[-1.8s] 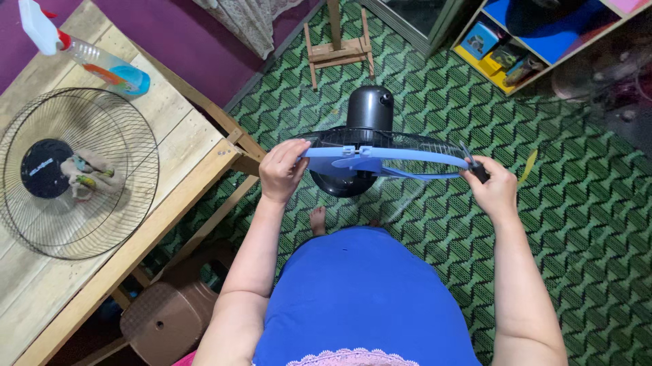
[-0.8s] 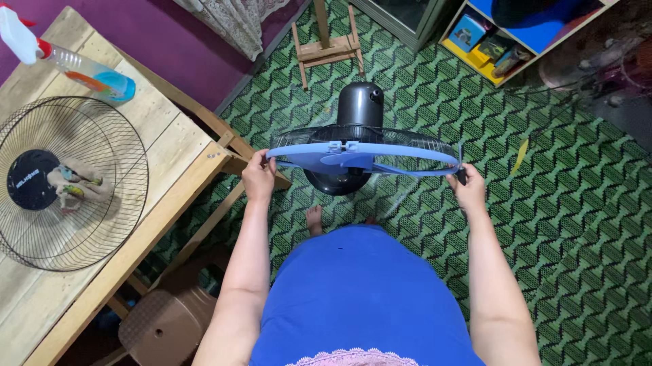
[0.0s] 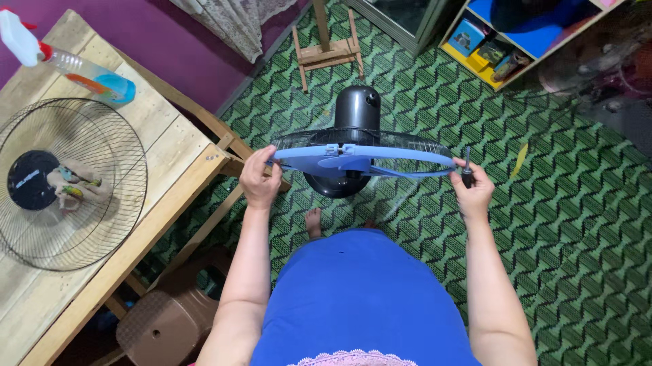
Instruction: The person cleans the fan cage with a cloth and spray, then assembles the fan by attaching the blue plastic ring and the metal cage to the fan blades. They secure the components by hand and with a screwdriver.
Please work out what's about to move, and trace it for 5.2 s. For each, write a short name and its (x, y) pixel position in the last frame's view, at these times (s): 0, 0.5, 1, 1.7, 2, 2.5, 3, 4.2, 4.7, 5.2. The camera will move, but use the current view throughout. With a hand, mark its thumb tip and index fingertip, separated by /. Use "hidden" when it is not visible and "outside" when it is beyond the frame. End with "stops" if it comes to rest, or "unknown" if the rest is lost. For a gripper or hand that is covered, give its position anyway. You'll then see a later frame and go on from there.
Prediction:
black wire front fan cage: (63, 184) (63, 184) (63, 184) (63, 184) (73, 195) (82, 195) (73, 203) (116, 200) (172, 213) (219, 216)
blue plastic fan ring: (365, 159) (367, 158) (355, 158) (374, 170) stops
black-handled screwdriver: (468, 172) (470, 169) (405, 197) (53, 207) (100, 180) (148, 160) (144, 162) (212, 178) (279, 214) (249, 186)
dirty beige cloth: (76, 187) (76, 187) (76, 187) (97, 197) (131, 166) (166, 145) (156, 145) (228, 177) (284, 227) (341, 224)
left hand: (277, 159)/(273, 147) (276, 159)/(274, 151) (249, 185)/(244, 175) (6, 294)/outside (2, 273)/outside outside outside outside/(11, 295) (39, 272)/(50, 270) (92, 271)/(101, 276)
right hand: (451, 173)/(459, 161) (457, 169)/(463, 159) (385, 193)/(394, 190) (60, 236)/(39, 205) (87, 189)/(88, 175) (121, 150)/(120, 145) (115, 157)/(115, 149) (194, 190)/(196, 173) (260, 234)/(261, 210) (327, 235)/(324, 214)

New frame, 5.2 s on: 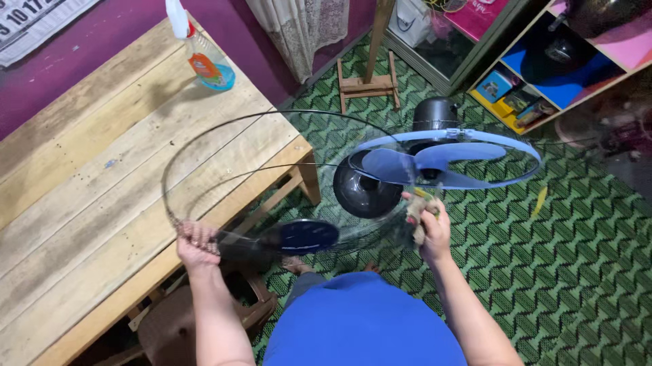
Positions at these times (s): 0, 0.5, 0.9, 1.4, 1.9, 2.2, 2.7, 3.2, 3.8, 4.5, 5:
black wire front fan cage: (293, 193) (185, 190) (174, 175) (187, 163) (212, 161) (260, 160) (402, 182) (468, 180) (481, 207) (471, 226) (452, 219)
black-handled screwdriver: (343, 162) (316, 139) (258, 136) (252, 141) (262, 134) stops
dirty beige cloth: (420, 208) (305, 148) (254, 147) (252, 143) (266, 141) stops
left hand: (182, 222)/(191, 228) (113, 279)/(121, 293) (89, 264)/(101, 270) (96, 238)/(103, 249) (109, 226)/(119, 231) (151, 202)/(163, 195) (277, 172)/(287, 179) (344, 173)/(350, 190) (347, 174)/(353, 186) (384, 219)/(360, 179) (377, 210)/(356, 182)
right hand: (420, 211)/(416, 193) (307, 139)/(304, 135) (251, 148)/(257, 126) (252, 152)/(245, 127) (315, 124)/(295, 128) (355, 205)/(372, 152) (469, 234)/(525, 216) (526, 213)/(550, 202) (637, 199)/(609, 206) (598, 231)/(585, 238) (549, 231)/(547, 234)

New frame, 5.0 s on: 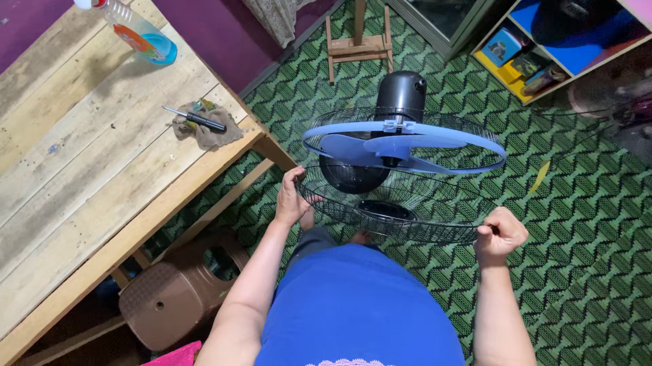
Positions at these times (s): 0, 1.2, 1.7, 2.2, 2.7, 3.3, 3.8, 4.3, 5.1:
black wire front fan cage: (389, 210) (388, 180) (390, 166) (390, 164) stops
left hand: (323, 198)/(298, 170) (313, 179)/(296, 148) (324, 170)/(294, 140) (325, 172)/(298, 127) (325, 171)/(296, 129) (329, 172)/(297, 126) (336, 164)/(293, 140) (330, 162)/(319, 156) (339, 159)/(323, 157)
right hand: (480, 227)/(487, 227) (474, 184)/(477, 189) (480, 164)/(487, 167) (481, 157)/(488, 166) (493, 147)/(491, 148) stops

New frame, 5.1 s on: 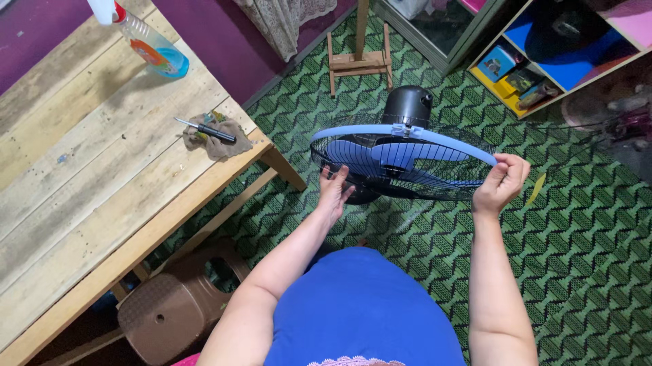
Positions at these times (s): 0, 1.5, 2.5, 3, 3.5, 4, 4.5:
black wire front fan cage: (399, 170) (404, 194) (275, 245) (252, 246) (284, 234) (315, 224) (337, 226)
black-handled screwdriver: (208, 130) (208, 130) (208, 130) (200, 130) (239, 128) (475, 172) (481, 160)
left hand: (345, 168)/(329, 166) (316, 182)/(332, 189) (217, 249)/(210, 258) (206, 244)/(198, 255) (218, 220)/(211, 228) (241, 197)/(234, 205) (266, 202)/(258, 208)
right hand: (503, 160)/(496, 158) (511, 204)/(497, 198) (311, 200)/(313, 196) (212, 138)/(199, 125) (249, 141)/(235, 122) (470, 155)/(471, 135) (483, 153)/(477, 136)

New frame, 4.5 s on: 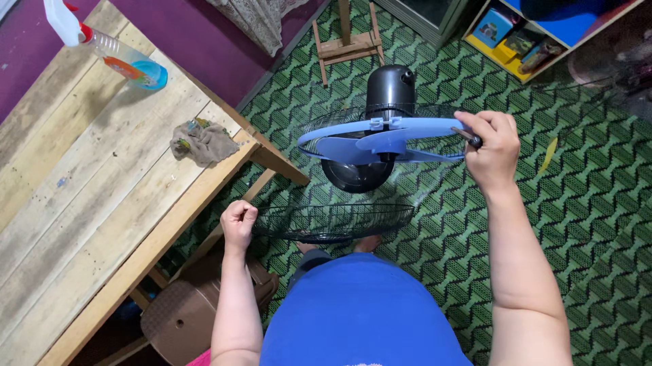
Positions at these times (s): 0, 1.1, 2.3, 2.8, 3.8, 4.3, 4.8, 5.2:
black wire front fan cage: (332, 222) (354, 213) (393, 184) (396, 180) (399, 175) (397, 174) (396, 171) (392, 169)
black-handled screwdriver: (470, 138) (489, 143) (491, 186) (490, 183) (488, 182) (487, 181) stops
left hand: (257, 206)/(251, 212) (280, 190)/(271, 198) (314, 170)/(302, 177) (325, 164)/(313, 170) (330, 158)/(318, 165) (331, 159)/(318, 165) (329, 160)/(315, 153) (311, 161)/(300, 135)
right hand: (469, 130)/(460, 114) (481, 133)/(481, 117) (476, 194)/(478, 175) (471, 193)/(482, 171) (469, 194)/(480, 170) (471, 192)/(478, 170) (466, 189)/(479, 167) (468, 188)/(482, 165)

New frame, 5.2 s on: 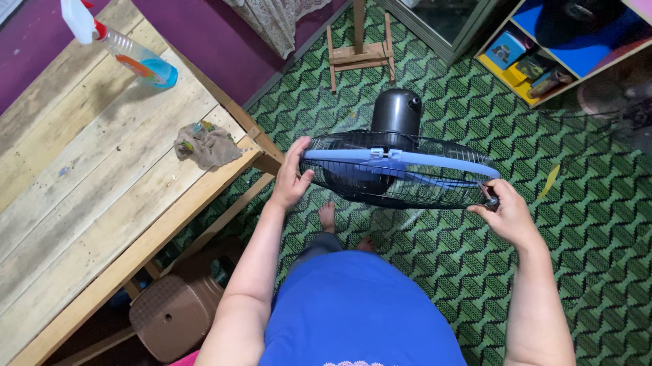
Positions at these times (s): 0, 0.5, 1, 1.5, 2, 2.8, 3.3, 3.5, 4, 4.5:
black wire front fan cage: (395, 184) (396, 186) (397, 187) (400, 186) (398, 181) (398, 177) (395, 189) (398, 203) (402, 201) (403, 198)
black-handled screwdriver: (489, 199) (494, 197) (496, 196) (498, 193) (499, 190) (494, 187) (494, 197) (499, 201) (508, 207) (508, 203)
left hand: (315, 169)/(307, 141) (302, 165)/(306, 148) (303, 173)/(304, 154) (306, 178)/(308, 178) (312, 175)/(313, 175) (306, 172)/(311, 172) (295, 179)/(292, 175) (296, 171)/(292, 153) (307, 159)/(300, 153) (308, 163)/(301, 154)
right hand: (469, 210)/(485, 189) (474, 211)/(489, 194) (479, 206)/(490, 190) (480, 205)/(488, 187) (479, 203)/(490, 183) (475, 198)/(495, 174) (476, 213)/(485, 202) (481, 218)/(490, 205) (488, 223)/(498, 209) (488, 219)/(499, 206)

